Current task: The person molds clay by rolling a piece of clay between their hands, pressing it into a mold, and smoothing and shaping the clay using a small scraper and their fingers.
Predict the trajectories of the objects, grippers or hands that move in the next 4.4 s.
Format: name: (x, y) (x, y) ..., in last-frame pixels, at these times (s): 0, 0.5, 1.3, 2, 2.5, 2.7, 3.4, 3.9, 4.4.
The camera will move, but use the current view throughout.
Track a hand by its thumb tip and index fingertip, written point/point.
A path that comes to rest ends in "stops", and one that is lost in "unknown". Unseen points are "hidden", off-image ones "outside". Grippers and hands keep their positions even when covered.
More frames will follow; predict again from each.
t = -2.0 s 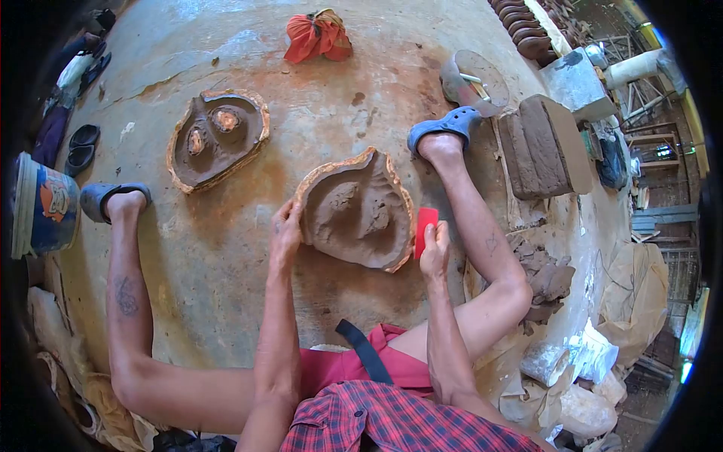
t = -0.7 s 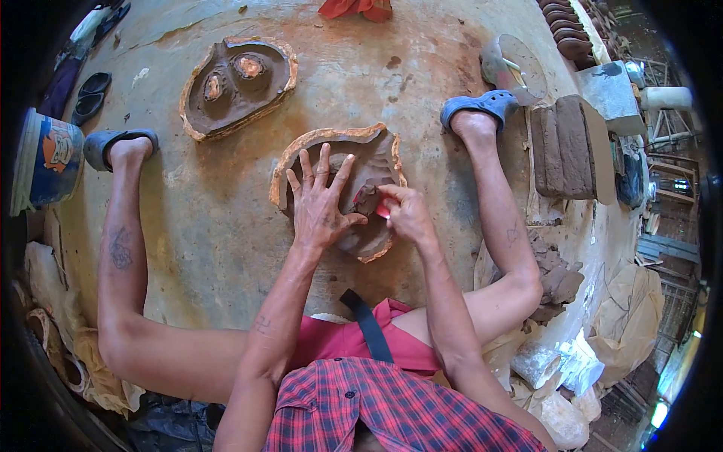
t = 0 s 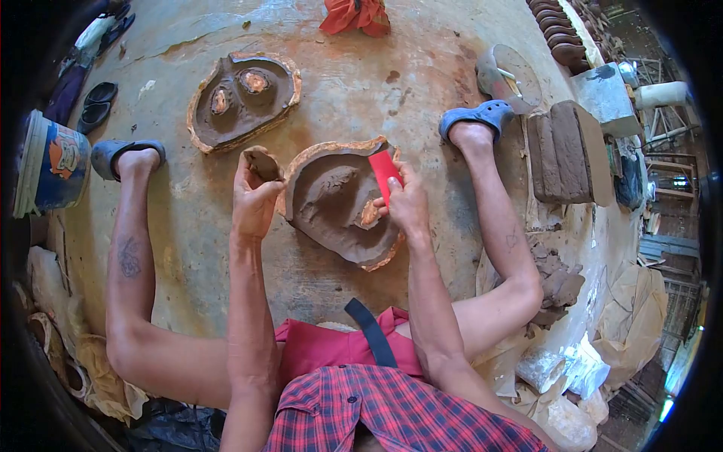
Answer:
red plastic scraper: (385, 174) (363, 173) (367, 175) (437, 208) stops
clay piece for coil: (263, 165) (308, 170) (296, 157) (360, 242) hidden hidden hidden hidden (402, 291)
small oval clay lump: (336, 181) (336, 181) (346, 147) (425, 205) (414, 158) stops
left hand: (282, 175)/(268, 153) (324, 203)/(305, 155) (335, 167)/(309, 153) (370, 216)/(362, 226) (403, 218)/(398, 198) (412, 220)/(412, 193) (355, 238)/(364, 166) (378, 267)/(379, 172) (400, 243)/(438, 199)
right hand: (392, 175)/(388, 165) (367, 175)/(364, 164) (378, 172)/(372, 165) (444, 203)/(441, 197) (443, 221)/(437, 173) (435, 261)/(423, 189) (405, 256)/(402, 153) (381, 335)/(404, 206) (416, 348)/(456, 221)

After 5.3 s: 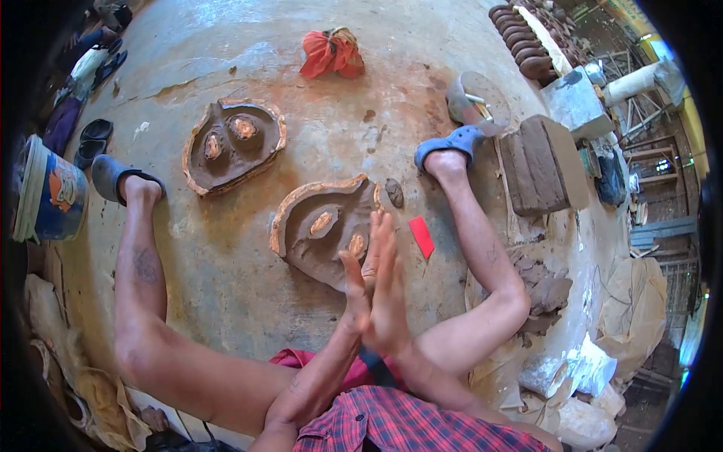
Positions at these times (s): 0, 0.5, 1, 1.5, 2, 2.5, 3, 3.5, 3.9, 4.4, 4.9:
clay-lined mold half: (329, 232) (329, 232) (329, 232) (338, 235) (335, 244) (335, 244) (338, 242) stops
clay piece for coil: hidden hidden (358, 259) (400, 242) (353, 207) (345, 228) (349, 220) (354, 219) (355, 218) (359, 218) (363, 219)
left hand: (340, 255)/(388, 220) (315, 259)/(357, 221) (310, 235)/(369, 210) (281, 207)/(276, 197) (271, 231)/(273, 222) (273, 232)/(279, 225) (275, 236)/(279, 231) (276, 239)/(282, 234) (276, 240)/(285, 237) stops
right hand: (363, 270)/(406, 221) (354, 268)/(386, 206) (385, 246)/(414, 213) (402, 238)/(402, 232) (368, 209)/(353, 195) (361, 226)/(342, 219) (368, 225)/(351, 214) (376, 225)/(361, 211) (381, 230)/(369, 216) (385, 243)/(377, 229) (381, 252)/(380, 240)

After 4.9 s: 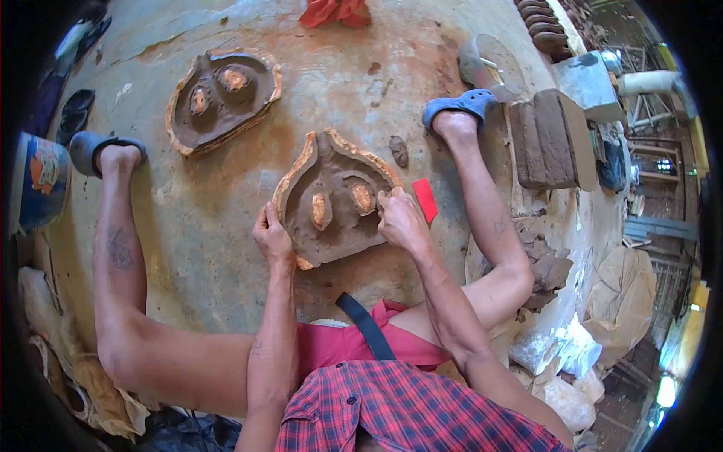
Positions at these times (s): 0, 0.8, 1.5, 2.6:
clay piece for coil: (365, 179) (373, 188) stops
left hand: (268, 204)/(279, 200) (268, 203)/(281, 199) (334, 219)/(316, 190) (292, 190)/(287, 163)
right hand: (384, 216)/(383, 203) (364, 227)/(382, 212) (365, 227)/(385, 170) (346, 212)/(382, 170)

